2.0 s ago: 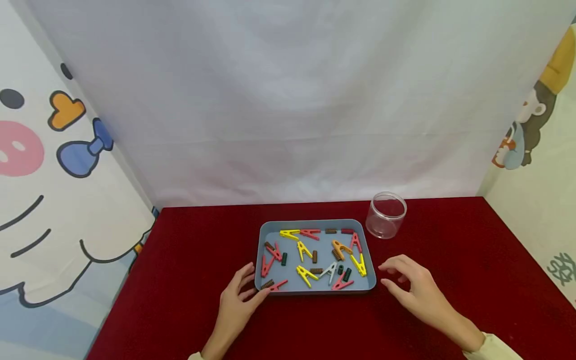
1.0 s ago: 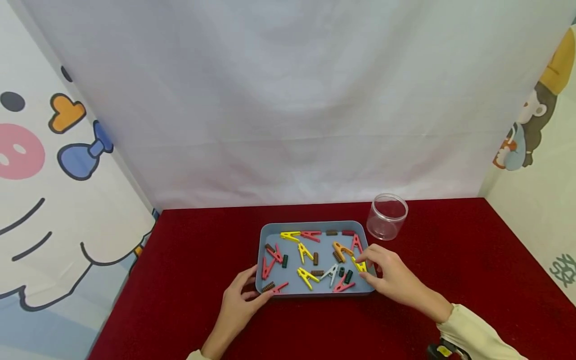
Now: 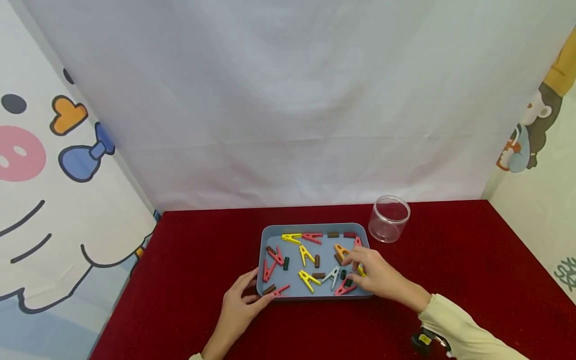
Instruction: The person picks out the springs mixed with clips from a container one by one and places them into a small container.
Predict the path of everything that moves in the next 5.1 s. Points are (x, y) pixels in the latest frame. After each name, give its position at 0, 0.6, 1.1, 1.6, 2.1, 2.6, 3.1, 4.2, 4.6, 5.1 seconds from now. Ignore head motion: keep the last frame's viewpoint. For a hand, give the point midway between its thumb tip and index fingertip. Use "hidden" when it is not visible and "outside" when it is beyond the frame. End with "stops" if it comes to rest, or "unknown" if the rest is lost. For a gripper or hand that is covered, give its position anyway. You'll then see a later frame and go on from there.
dark green spring: (343, 274) (343, 274) (343, 274) (347, 271) (348, 270) (350, 266) (354, 262) (370, 240) (377, 232) (382, 225)
right hand: (338, 266) (335, 269) (337, 268) (343, 264) (344, 264) (346, 260) (352, 256) (368, 235) (374, 228) (380, 222)

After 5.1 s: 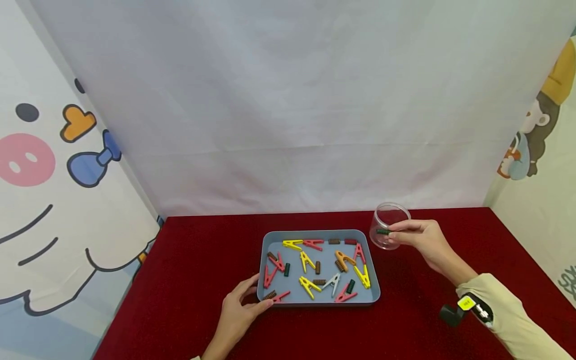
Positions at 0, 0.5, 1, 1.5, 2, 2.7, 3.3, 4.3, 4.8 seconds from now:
dark green spring: (383, 231) (386, 223) (388, 219) (390, 217) (389, 219) (391, 221) (374, 240) stops
right hand: (381, 228) (382, 221) (385, 216) (386, 214) (384, 215) (385, 215) (381, 212) (371, 227) (365, 238)

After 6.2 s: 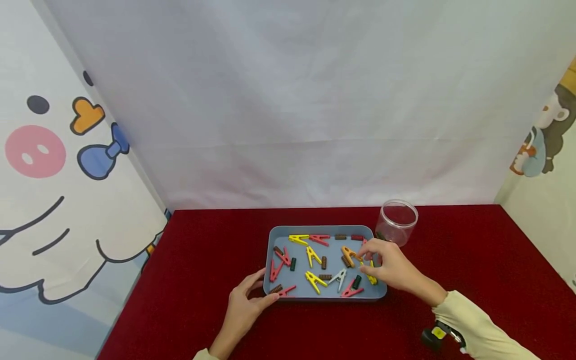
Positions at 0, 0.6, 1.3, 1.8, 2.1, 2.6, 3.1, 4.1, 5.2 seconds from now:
dark green spring: (356, 282) (356, 282) (356, 282) (357, 281) (358, 279) (359, 277) (362, 274) (365, 267) (370, 258)
right hand: (350, 259) (348, 269) (346, 276) (346, 277) (349, 280) (349, 274) (351, 271) (355, 266) (359, 255)

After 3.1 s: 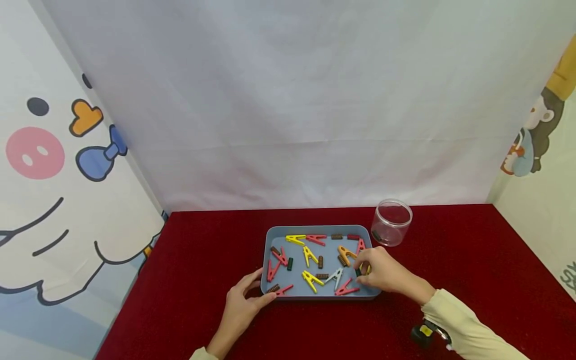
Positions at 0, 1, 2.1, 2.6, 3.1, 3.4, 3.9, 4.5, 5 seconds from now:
dark green spring: (358, 272) (361, 266) (366, 256) (369, 250) (373, 244) (374, 240) (377, 234) (382, 225) (385, 221)
right hand: (348, 269) (351, 265) (355, 254) (358, 248) (362, 242) (365, 239) (369, 232) (374, 225) (377, 221)

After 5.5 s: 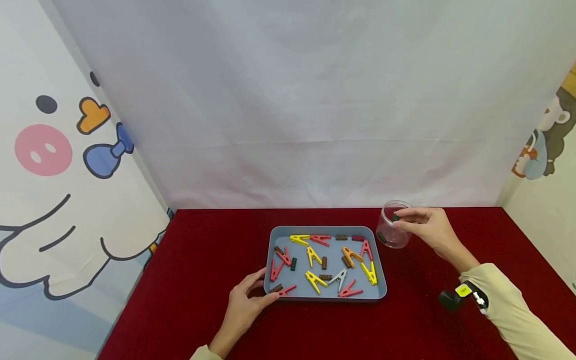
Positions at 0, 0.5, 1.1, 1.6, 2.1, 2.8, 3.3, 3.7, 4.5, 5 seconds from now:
dark green spring: (396, 218) (399, 215) (403, 213) (394, 244) stops
right hand: (386, 218) (388, 215) (391, 214) (393, 213) (387, 216) (378, 221) (367, 227) (359, 234) (349, 240) (341, 243)

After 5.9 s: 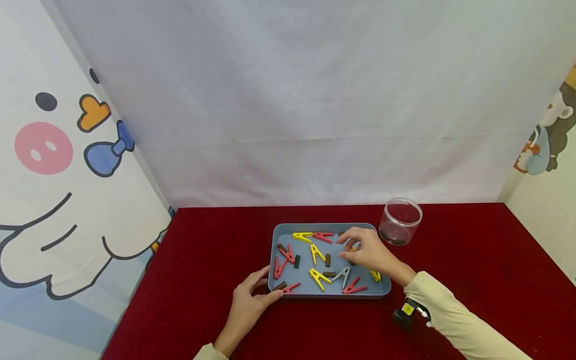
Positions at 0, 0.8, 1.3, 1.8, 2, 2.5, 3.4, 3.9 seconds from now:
brown spring: (328, 260) (328, 260) (328, 260) (328, 259) (330, 258) (331, 257) (335, 254) (338, 251)
right hand: (331, 246) (325, 251) (319, 255) (320, 258) (321, 257) (323, 255) (327, 251) (329, 248)

